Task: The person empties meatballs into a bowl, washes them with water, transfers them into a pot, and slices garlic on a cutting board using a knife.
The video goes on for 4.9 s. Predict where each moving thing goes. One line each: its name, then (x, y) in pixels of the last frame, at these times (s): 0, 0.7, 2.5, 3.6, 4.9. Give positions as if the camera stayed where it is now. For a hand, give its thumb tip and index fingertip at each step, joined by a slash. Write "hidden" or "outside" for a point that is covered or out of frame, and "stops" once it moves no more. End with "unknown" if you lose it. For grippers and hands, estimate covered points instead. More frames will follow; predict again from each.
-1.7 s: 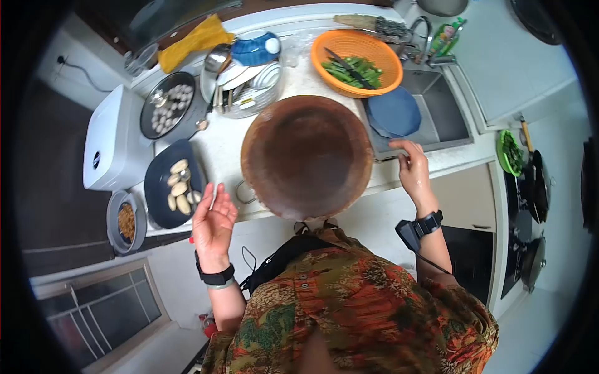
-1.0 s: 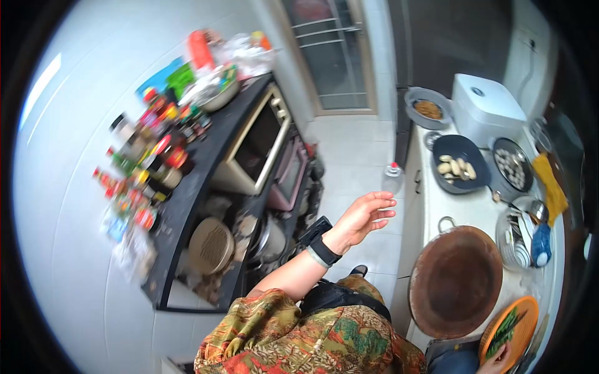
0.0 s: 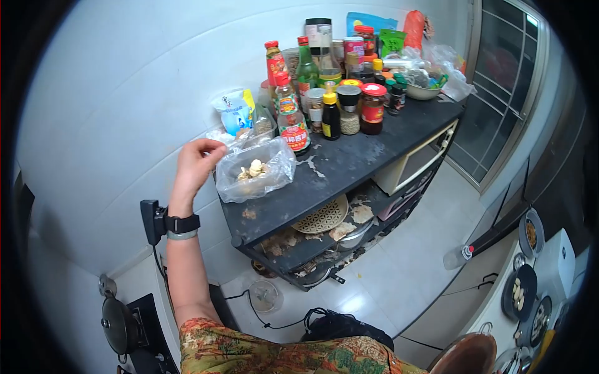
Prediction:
left hand: (222, 147)/(219, 145) (249, 172)/(238, 154) (426, 332)/(420, 325) unknown
right hand: (496, 373)/(500, 373) (494, 341)/(498, 339) outside unknown

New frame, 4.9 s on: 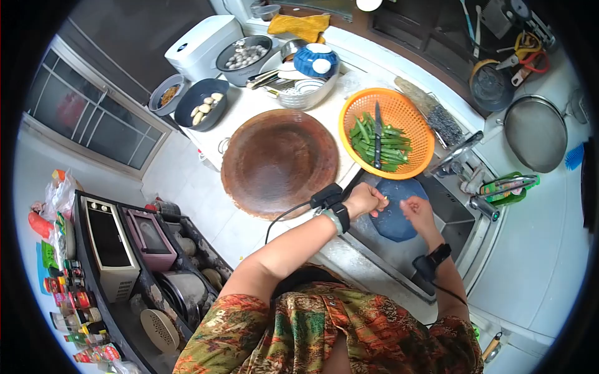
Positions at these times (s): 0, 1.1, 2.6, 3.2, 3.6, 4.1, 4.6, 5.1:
small black-handled knife: (378, 135) (337, 149) (304, 182) (286, 180) (285, 181) (285, 178) (286, 175) (296, 186)
pale yellow garlic piece: (385, 200) (275, 161) (282, 166) stops
left hand: (387, 199)/(384, 200) (272, 164)/(272, 152) (278, 161)/(279, 159) stops
right hand: (403, 198)/(406, 203) (332, 179)/(339, 166) (310, 204)/(313, 185) (296, 203)/(296, 180) (302, 207)/(297, 181) (300, 201)/(298, 177) (299, 200)/(298, 177) (316, 218)/(312, 193)

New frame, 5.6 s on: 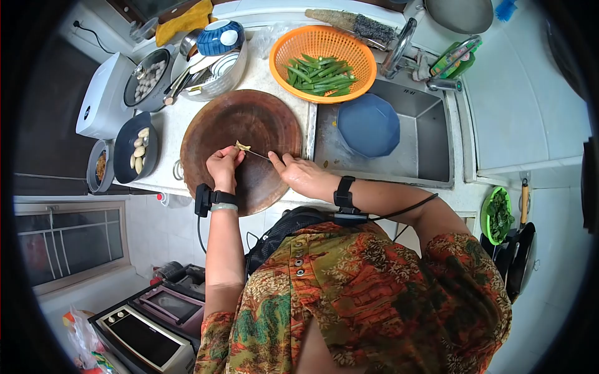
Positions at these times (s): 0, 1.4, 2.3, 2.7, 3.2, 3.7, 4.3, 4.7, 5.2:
right hand: (294, 170)/(276, 149) (292, 171)/(275, 149) (283, 164)/(267, 143) (299, 170)/(284, 150) (303, 169)/(288, 148) (300, 171)/(279, 149) (282, 165)/(265, 144) (309, 172)/(287, 148) (298, 170)/(278, 150)

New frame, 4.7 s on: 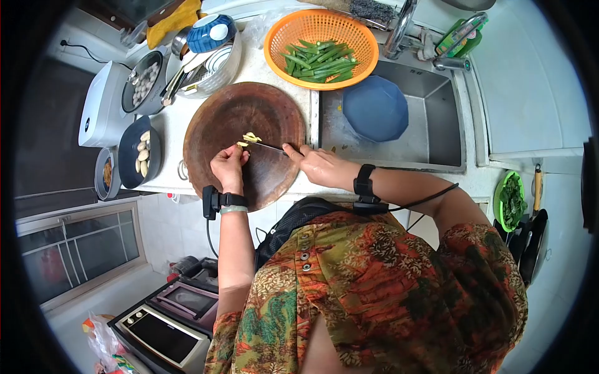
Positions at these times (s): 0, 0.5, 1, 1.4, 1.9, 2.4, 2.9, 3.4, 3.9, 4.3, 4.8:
small black-handled knife: (273, 148) (265, 152) (255, 149) (278, 152) (289, 134) (288, 132) (265, 130) (260, 106) (244, 111) (157, 135) (157, 135)
pale yellow garlic piece: (247, 140) (247, 141) (248, 140) (248, 141) (251, 131) (244, 137) (184, 142) (171, 167) (129, 167) (104, 168) (101, 147)
left hand: (239, 143)/(239, 144) (238, 143)/(239, 144) (238, 142)/(239, 144) (238, 142)/(239, 142) (253, 128)/(246, 132) (241, 128)/(242, 129) (180, 138)/(184, 136) (164, 165)/(168, 162) (124, 165)/(127, 161) (103, 164)/(106, 160) (101, 144)/(104, 142)
right hand: (313, 164)/(289, 141) (301, 164)/(280, 144) (286, 160)/(269, 141) (320, 165)/(295, 143) (311, 153)/(300, 131) (311, 152)/(302, 132) (291, 145)/(277, 127) (286, 119)/(280, 103) (265, 109)/(263, 92) (133, 113)/(137, 100) (118, 88)/(122, 72)

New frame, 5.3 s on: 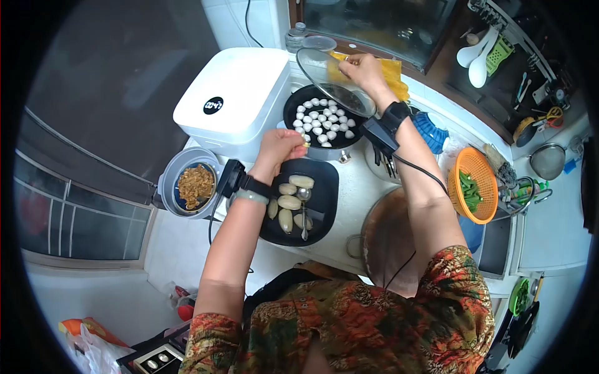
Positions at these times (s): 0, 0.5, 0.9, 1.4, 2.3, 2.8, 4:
small black-handled knife: (447, 239) (447, 239) (447, 239) (447, 239) (447, 239) (462, 232) (516, 269)
pale yellow garlic piece: (306, 144) (318, 130) hidden hidden hidden hidden hidden
glass pot lid: (335, 81) (337, 101) (325, 115) (321, 115) (327, 116) stops
left hand: (302, 137)/(302, 135) (297, 129)/(295, 130) (205, 209)/(203, 218) (191, 252)/(192, 258) (257, 243)/(257, 241) (344, 283)/(337, 279) (383, 274)/(379, 272)
right hand: (341, 66)/(346, 66) (343, 84)/(347, 79) (325, 107)/(327, 99) (316, 111)/(325, 89) (450, 290)/(463, 273) (459, 251)/(465, 237) (512, 262)/(515, 256)

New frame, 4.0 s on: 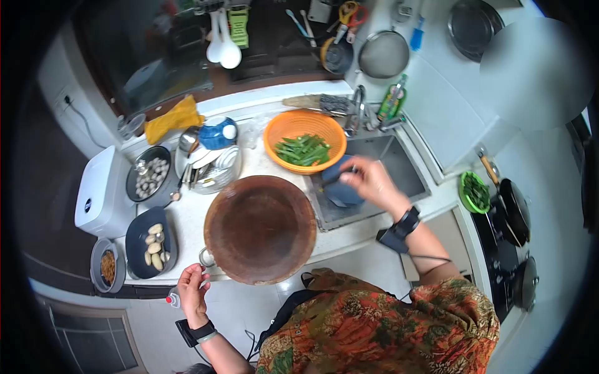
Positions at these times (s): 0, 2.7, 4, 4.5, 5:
left hand: (197, 264)/(198, 265) (242, 324)/(232, 315) unknown
right hand: (346, 175)/(345, 166) outside unknown

